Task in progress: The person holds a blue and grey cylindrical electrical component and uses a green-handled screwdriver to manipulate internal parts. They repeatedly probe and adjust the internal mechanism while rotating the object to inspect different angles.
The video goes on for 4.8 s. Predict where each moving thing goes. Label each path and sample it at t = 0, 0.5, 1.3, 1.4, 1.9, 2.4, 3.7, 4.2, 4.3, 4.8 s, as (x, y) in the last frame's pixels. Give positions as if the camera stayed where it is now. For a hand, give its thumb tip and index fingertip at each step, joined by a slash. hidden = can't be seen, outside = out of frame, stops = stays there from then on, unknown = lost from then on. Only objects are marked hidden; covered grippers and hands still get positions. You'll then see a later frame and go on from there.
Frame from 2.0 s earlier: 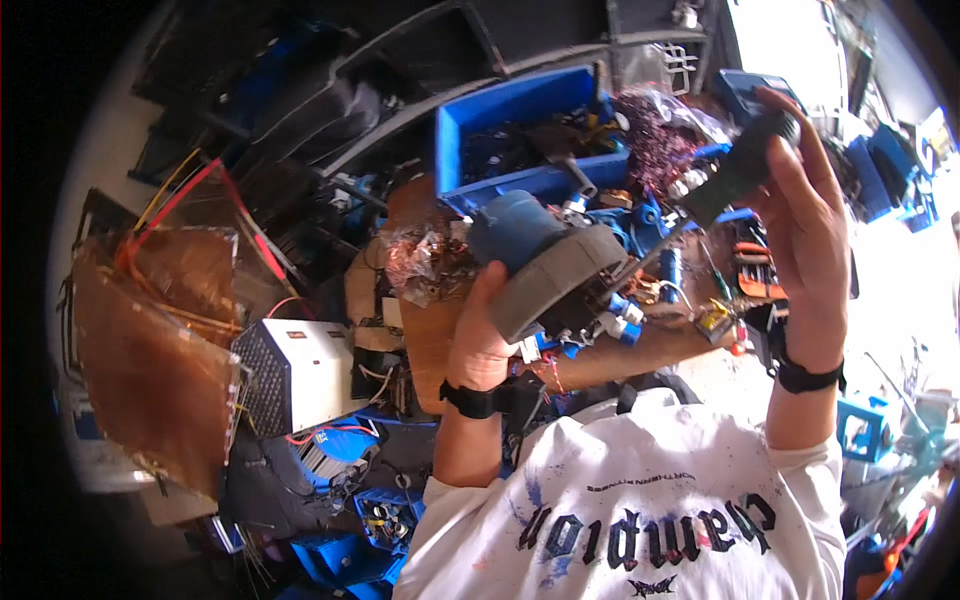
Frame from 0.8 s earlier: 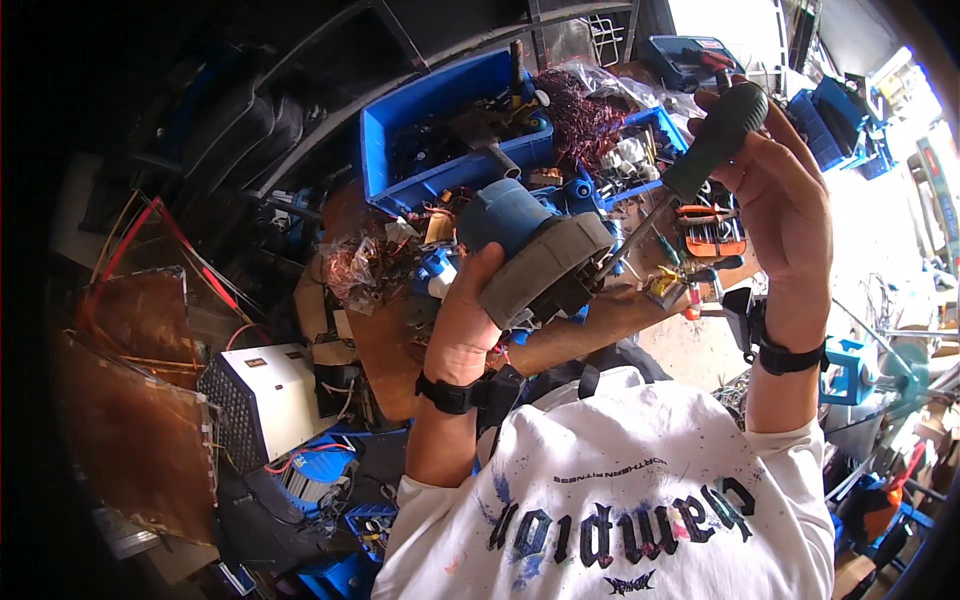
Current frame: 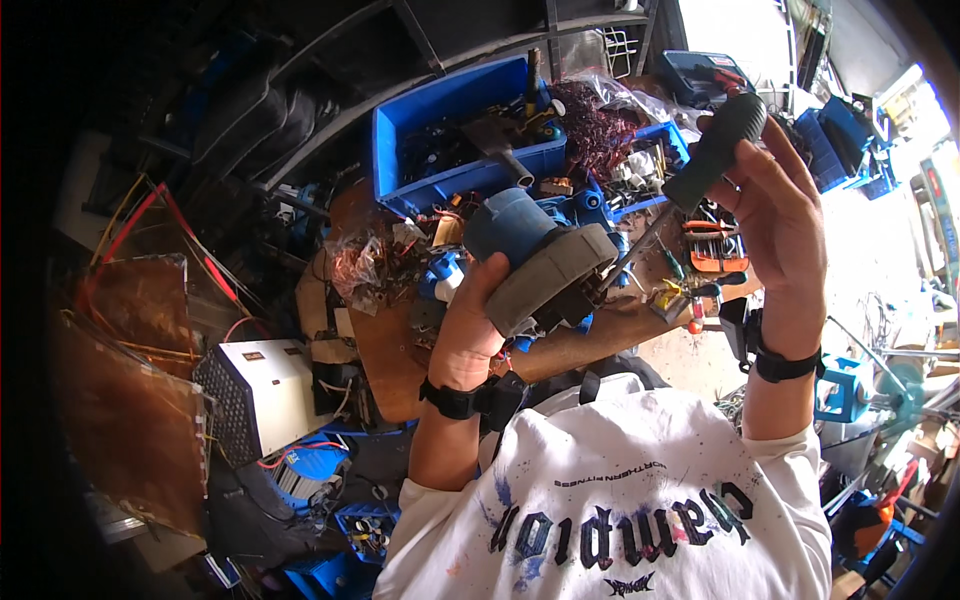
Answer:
blue and grey cylindrical electrical plug: (542, 265) (531, 266) (540, 278) (540, 278) (546, 279) (549, 278) (678, 228) (701, 228) stops
green-handled screwdriver: (690, 186) (682, 199) (693, 212) (690, 208) (693, 217) (689, 211) (793, 185) (804, 174) stops
left hand: (496, 253)/(522, 227) (467, 253)/(522, 232) (474, 264)/(531, 250) (475, 264)/(531, 249) (490, 266)/(542, 255) (499, 268)/(549, 256) (632, 204)/(667, 208) (655, 210)/(687, 206) (662, 209)/(689, 206) (665, 207)/(692, 203)
right hand: (758, 134)/(727, 105) (754, 153)/(725, 121) (755, 169)/(732, 132) (752, 171)/(734, 135) (750, 181)/(736, 144) (749, 176)/(736, 136) (832, 156)/(814, 142) (836, 144)/(813, 126) (831, 145)/(812, 127) (832, 139)/(815, 120)

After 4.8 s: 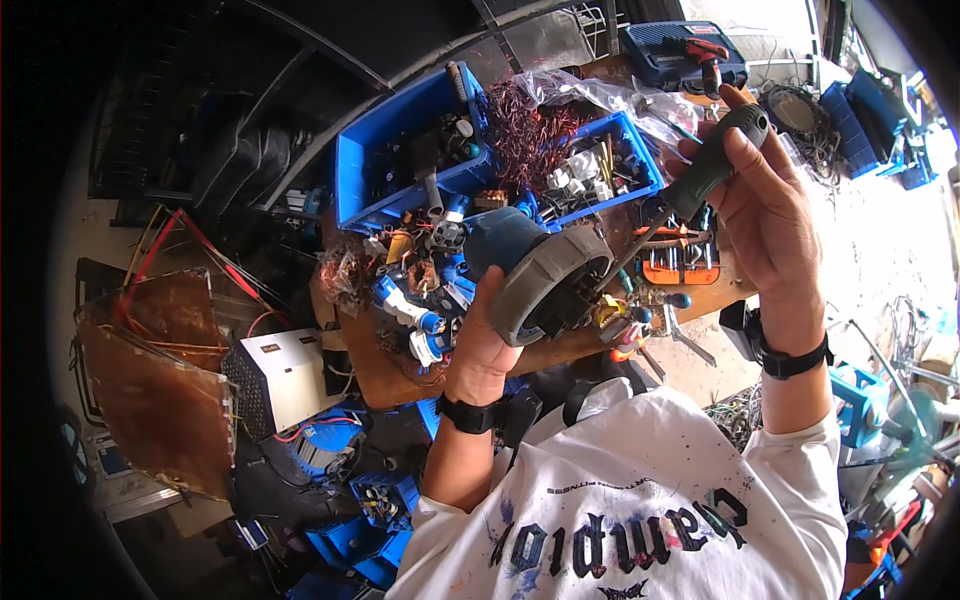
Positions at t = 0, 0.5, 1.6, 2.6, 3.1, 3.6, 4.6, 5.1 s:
blue and grey cylindrical electrical plug: (540, 274) (539, 266) (501, 280) (496, 304) (497, 309) (498, 311) (498, 313) (508, 308)
green-handled screwdriver: (690, 190) (746, 187) (637, 234) (597, 303) (600, 315) (605, 318) (611, 325) (618, 324)
left hand: (474, 268)/(524, 253) (478, 260)/(525, 240) (452, 287)/(499, 265) (432, 313)/(489, 280) (445, 327)/(500, 276) (451, 330)/(501, 271) stops
right hand: (745, 137)/(722, 106) (784, 157)/(771, 98) (614, 249)/(614, 234) (568, 313)/(563, 294) (568, 328)/(565, 307) (575, 326)/(575, 312) (573, 333)/(578, 313) (579, 334)/(584, 314)

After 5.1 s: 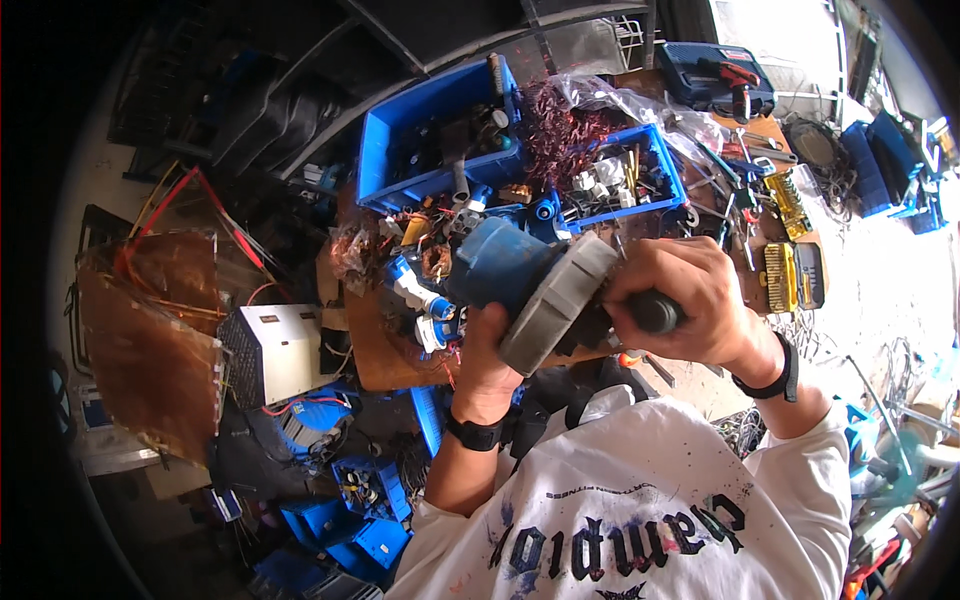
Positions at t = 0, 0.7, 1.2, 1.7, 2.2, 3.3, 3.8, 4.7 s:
blue and grey cylindrical electrical plug: (537, 291) (514, 299) (475, 284) (550, 298) (535, 295) (551, 309) (552, 314) (539, 308)
green-handled screwdriver: (651, 310) (632, 315) (617, 298) (677, 327) (665, 312) (774, 269) (756, 258) (724, 242)
left hand: (479, 308)/(527, 260) (476, 323)/(499, 278) (523, 320)/(487, 286) (496, 311)/(546, 267) (472, 312)/(528, 266) (482, 313)/(543, 273) (472, 321)/(538, 283) (469, 298)/(529, 279)
right hand: (611, 319)/(621, 297) (607, 329)/(610, 307) (609, 319)/(616, 294) (643, 343)/(648, 325) (626, 328)/(635, 305) (907, 199)/(875, 187) unknown

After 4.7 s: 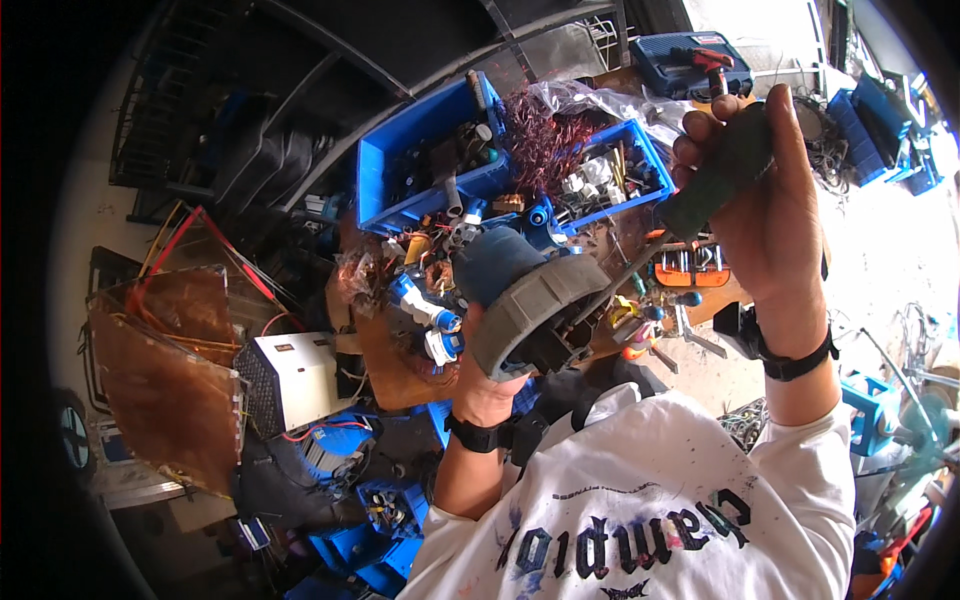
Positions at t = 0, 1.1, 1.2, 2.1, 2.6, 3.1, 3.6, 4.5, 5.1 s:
blue and grey cylindrical electrical plug: (533, 303) (522, 289) (520, 288) (517, 297) (518, 299) (512, 302) hidden hidden hidden
green-handled screwdriver: (691, 211) (660, 192) (660, 194) (650, 189) (663, 199) stops
left hand: (465, 298)/(522, 276) (465, 298)/(503, 268) (466, 295)/(505, 267) (465, 290)/(512, 276) (454, 299)/(504, 279) (441, 308)/(495, 275) unknown
right hand: (783, 100)/(723, 108) (731, 111)/(688, 122) (726, 116)/(687, 124) (709, 134)/(676, 85) (726, 133)/(697, 94) (744, 118)/(685, 86) (742, 127)/(697, 78) (757, 141)/(717, 78) (756, 136)/(708, 73)

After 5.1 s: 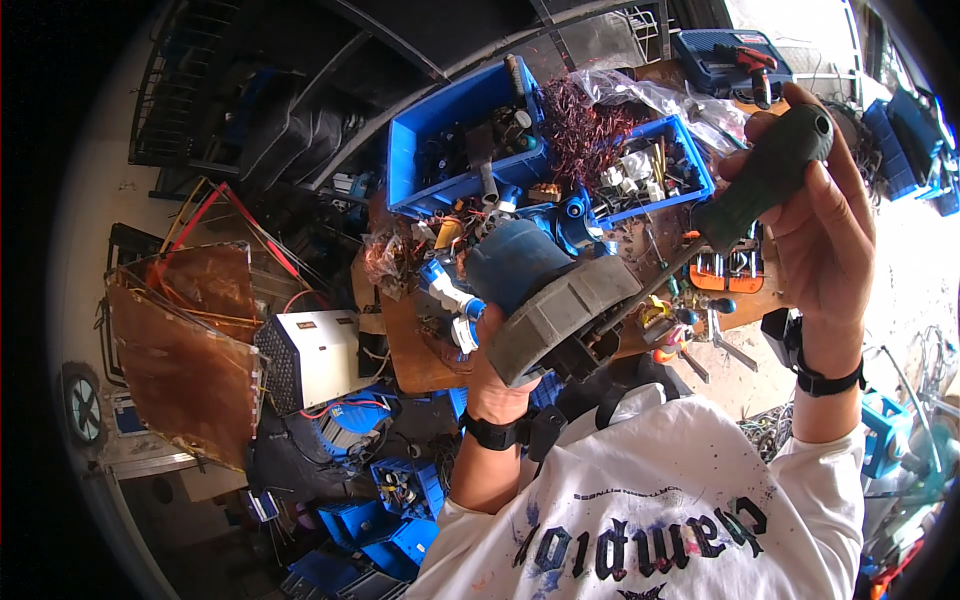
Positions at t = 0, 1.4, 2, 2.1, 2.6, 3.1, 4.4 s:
blue and grey cylindrical electrical plug: hidden hidden hidden hidden hidden (543, 293) (553, 272)
green-handled screwdriver: (726, 220) (709, 209) (707, 211) (711, 216) (712, 215) (721, 209) (677, 282)
right hand: (826, 164)/(778, 86) (791, 148)/(753, 92) (781, 148)/(746, 90) (792, 148)/(746, 86) (764, 152)/(745, 97) (782, 166)/(763, 90) (631, 286)/(630, 272)

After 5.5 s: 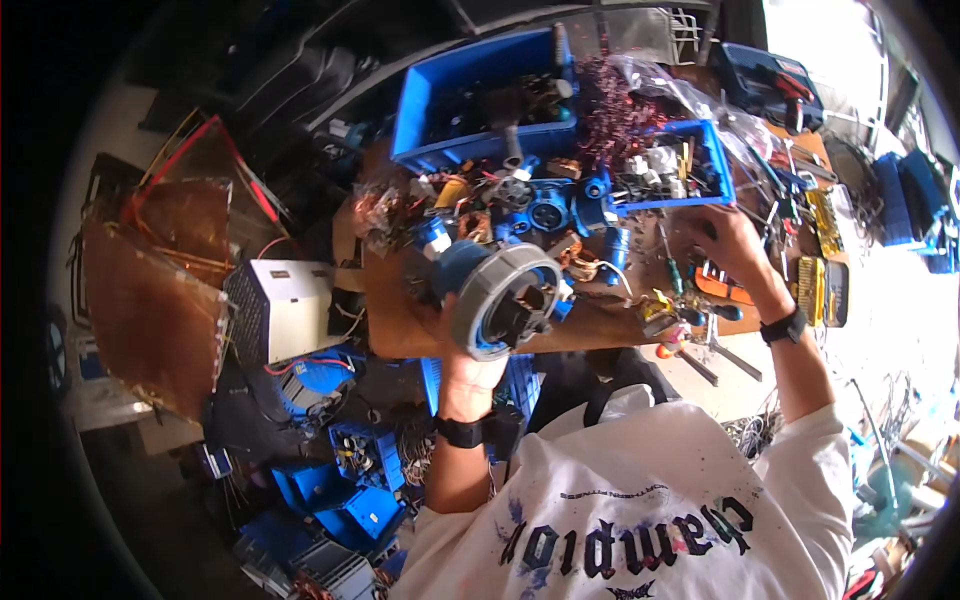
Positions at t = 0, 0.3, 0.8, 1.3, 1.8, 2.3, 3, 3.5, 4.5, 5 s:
blue and grey cylindrical electrical plug: (499, 292) (468, 283) (426, 249) (410, 253) (405, 229) (420, 209) (424, 210) (392, 205) (387, 151) (414, 229)
green-handled screwdriver: (706, 229) (671, 231) (456, 365) (420, 375) (467, 295) (489, 252) (484, 271) (498, 268) (634, 218) (634, 263)
left hand: (442, 299)/(484, 276) (428, 287)/(471, 253) (381, 250)/(445, 214) (362, 258)/(434, 222) (359, 219)/(415, 189) (365, 203)/(429, 173) (363, 199)/(430, 171) (327, 215)/(398, 174) (368, 163)/(371, 130) (361, 214)/(421, 185)
right hand: (690, 231)/(688, 220) (641, 222)/(638, 208) (419, 349)/(383, 305) (398, 349)/(368, 324) (433, 300)/(421, 238) (447, 273)/(437, 211) (442, 293)/(434, 230) (457, 289)/(439, 236) (614, 215)/(616, 162) (818, 339)/(844, 264)

